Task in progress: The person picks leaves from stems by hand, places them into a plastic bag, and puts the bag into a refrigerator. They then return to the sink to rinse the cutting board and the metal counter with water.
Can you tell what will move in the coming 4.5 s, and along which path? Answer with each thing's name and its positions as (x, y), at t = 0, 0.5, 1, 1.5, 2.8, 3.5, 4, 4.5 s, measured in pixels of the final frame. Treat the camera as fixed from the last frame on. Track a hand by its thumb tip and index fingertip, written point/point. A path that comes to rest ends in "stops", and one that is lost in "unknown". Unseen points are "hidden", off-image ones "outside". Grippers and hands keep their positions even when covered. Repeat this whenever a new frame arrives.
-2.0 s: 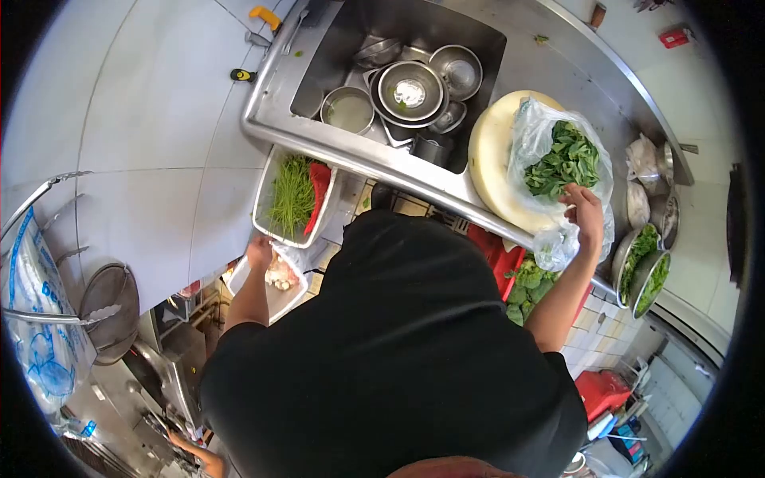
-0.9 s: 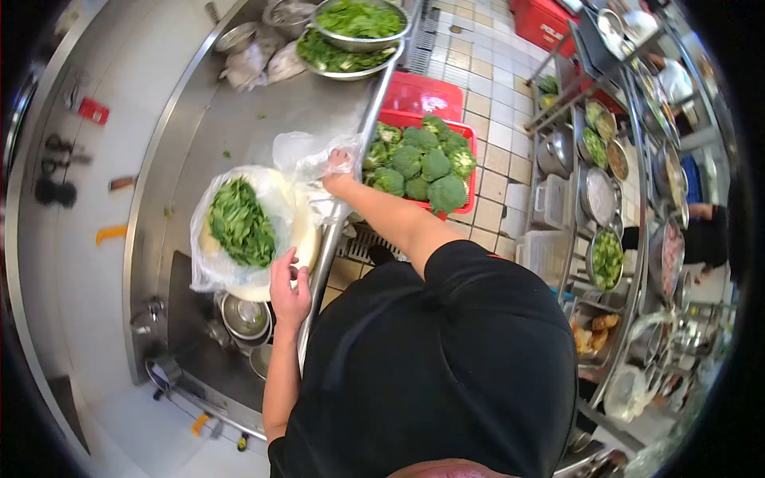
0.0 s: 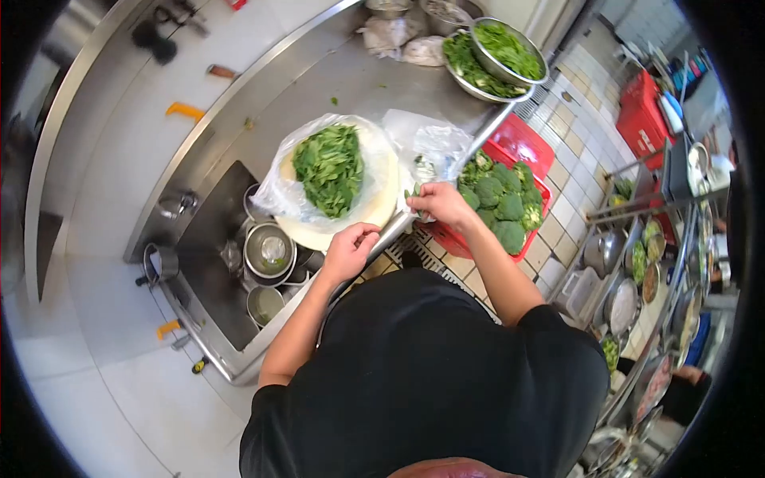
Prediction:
left hand: (375, 236)/(376, 231) (348, 255)/(351, 253) (418, 183)/(423, 170) (398, 185)/(397, 186) (394, 200)/(398, 196) (413, 199)/(412, 200) (403, 202)/(407, 201) (400, 191)/(404, 191)
right hand: (407, 201)/(416, 208) (411, 172)/(413, 171) (411, 136)/(391, 119) (408, 154)/(403, 148) (399, 150)/(401, 156) (433, 190)/(433, 186) (424, 189)/(429, 178) (429, 178)/(427, 173)

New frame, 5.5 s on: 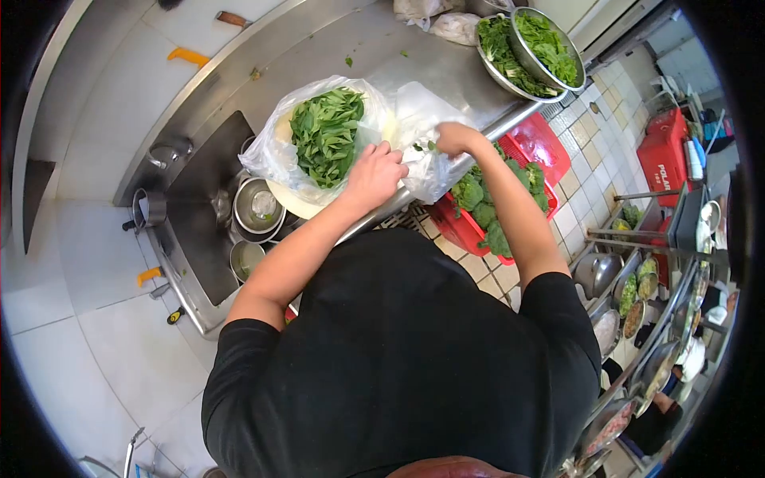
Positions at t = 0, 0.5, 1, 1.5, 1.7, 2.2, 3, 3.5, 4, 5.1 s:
crumpled thin clear plastic bag: (428, 137) (428, 137) (428, 137) (428, 137) (428, 137) (428, 137) (428, 137) (430, 143) (423, 146) (266, 371)
left hand: (395, 175)/(399, 176) (386, 174)/(393, 176) (394, 181)/(403, 180) (397, 186)/(405, 185) (399, 188)/(405, 187) (397, 188)/(402, 186) (397, 183)/(402, 181) (404, 184)/(406, 184) (382, 189)/(391, 187) (257, 386)/(252, 385)
right hand: (433, 137)/(438, 138) (422, 136)/(423, 134) (408, 153)/(409, 159) (418, 147)/(418, 146) (412, 146)/(416, 141) (404, 148)/(410, 150) (433, 154)/(428, 159) (419, 138)/(418, 138) (441, 153)/(441, 149) (310, 209)/(311, 196)

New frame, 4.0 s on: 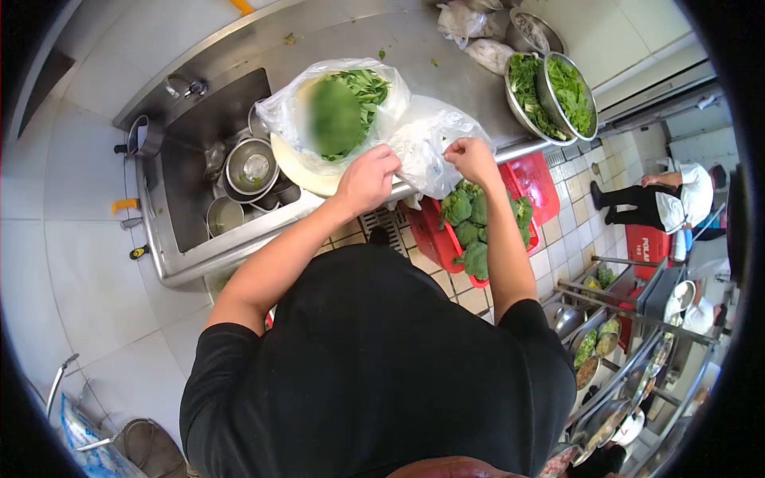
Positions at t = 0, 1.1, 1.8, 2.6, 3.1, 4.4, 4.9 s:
clear plastic bag of green leaves: (339, 112) (339, 112) (339, 112) (336, 100) (365, 224) (522, 405) (604, 360)
crumpled thin clear plastic bag: (433, 146) (214, 334) (217, 305) hidden hidden hidden hidden
left hand: (387, 170)/(396, 171) (202, 346)/(197, 344) (192, 305)/(181, 310) (259, 88)/(255, 90) (332, 240)/(349, 225) (502, 417)/(524, 412) (591, 377)/(590, 377)
right hand: (448, 157)/(448, 154) (314, 167)/(319, 156) (377, 98)/(394, 73) (430, 83)/(424, 74) (347, 200)/(399, 160) (582, 425)/(575, 421) (653, 356)/(645, 353)

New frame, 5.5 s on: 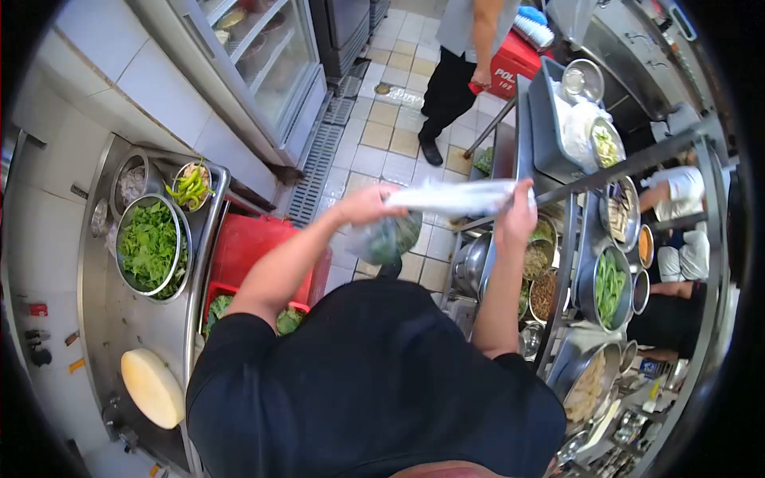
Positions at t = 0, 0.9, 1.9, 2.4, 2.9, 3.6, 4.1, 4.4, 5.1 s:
clear plastic bag of green leaves: (392, 227) (353, 58) outside outside outside outside outside outside outside
left hand: (405, 217)/(408, 208) (340, 54)/(342, 60) outside outside outside outside outside outside outside
right hand: (527, 182)/(512, 186) (346, 68)/(349, 69) outside outside outside outside outside outside outside

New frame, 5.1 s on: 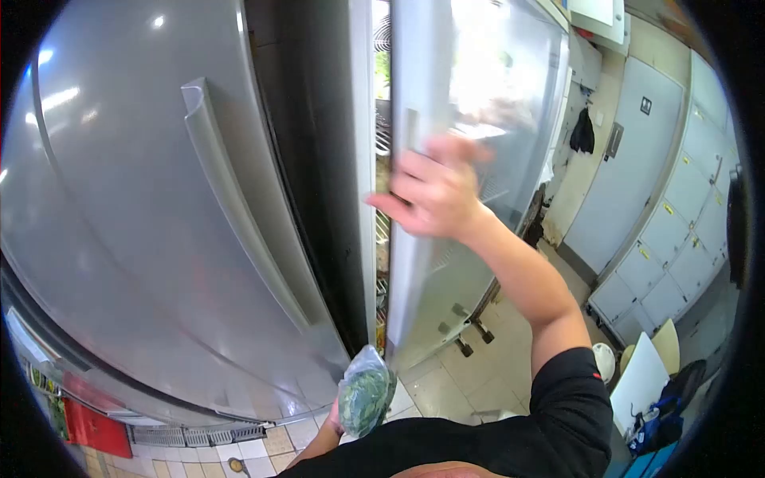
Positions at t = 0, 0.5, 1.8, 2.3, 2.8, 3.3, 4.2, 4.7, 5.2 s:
clear plastic bag of green leaves: (365, 392) (427, 352) (485, 296) hidden hidden hidden hidden hidden hidden
glass refrigerator door: (472, 179) (604, 213) (599, 198) (507, 260) (437, 268) hidden hidden hidden hidden
left hand: (352, 382)/(370, 375) (412, 328)/(424, 323) (334, 462)/(330, 458) (367, 462)/(364, 462) outside outside unknown
right hand: (374, 205)/(407, 191) (642, 321)/(640, 306) (679, 304)/(663, 311) (594, 327)/(564, 333) (305, 427)/(311, 419) (300, 439)/(310, 436) (154, 439)/(162, 443) (105, 437)/(111, 437) (81, 441)/(87, 442)

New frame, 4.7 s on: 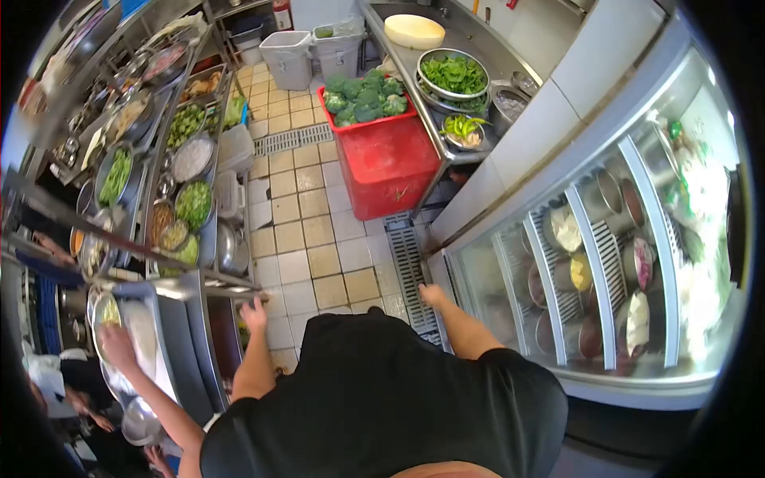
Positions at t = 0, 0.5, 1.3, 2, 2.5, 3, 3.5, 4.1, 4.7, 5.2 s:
left hand: (257, 298)/(246, 302) (225, 258)/(222, 254) (226, 128)/(225, 145) (281, 38)/(279, 42) (339, 19)/(336, 24) (406, 7)/(406, 9) (443, 13)/(446, 14) (428, 14)/(429, 14) outside outside
right hand: (416, 286)/(420, 294) (364, 191)/(371, 205) (345, 69)/(343, 77) (362, 47)/(358, 53) (417, 26)/(421, 31) stops

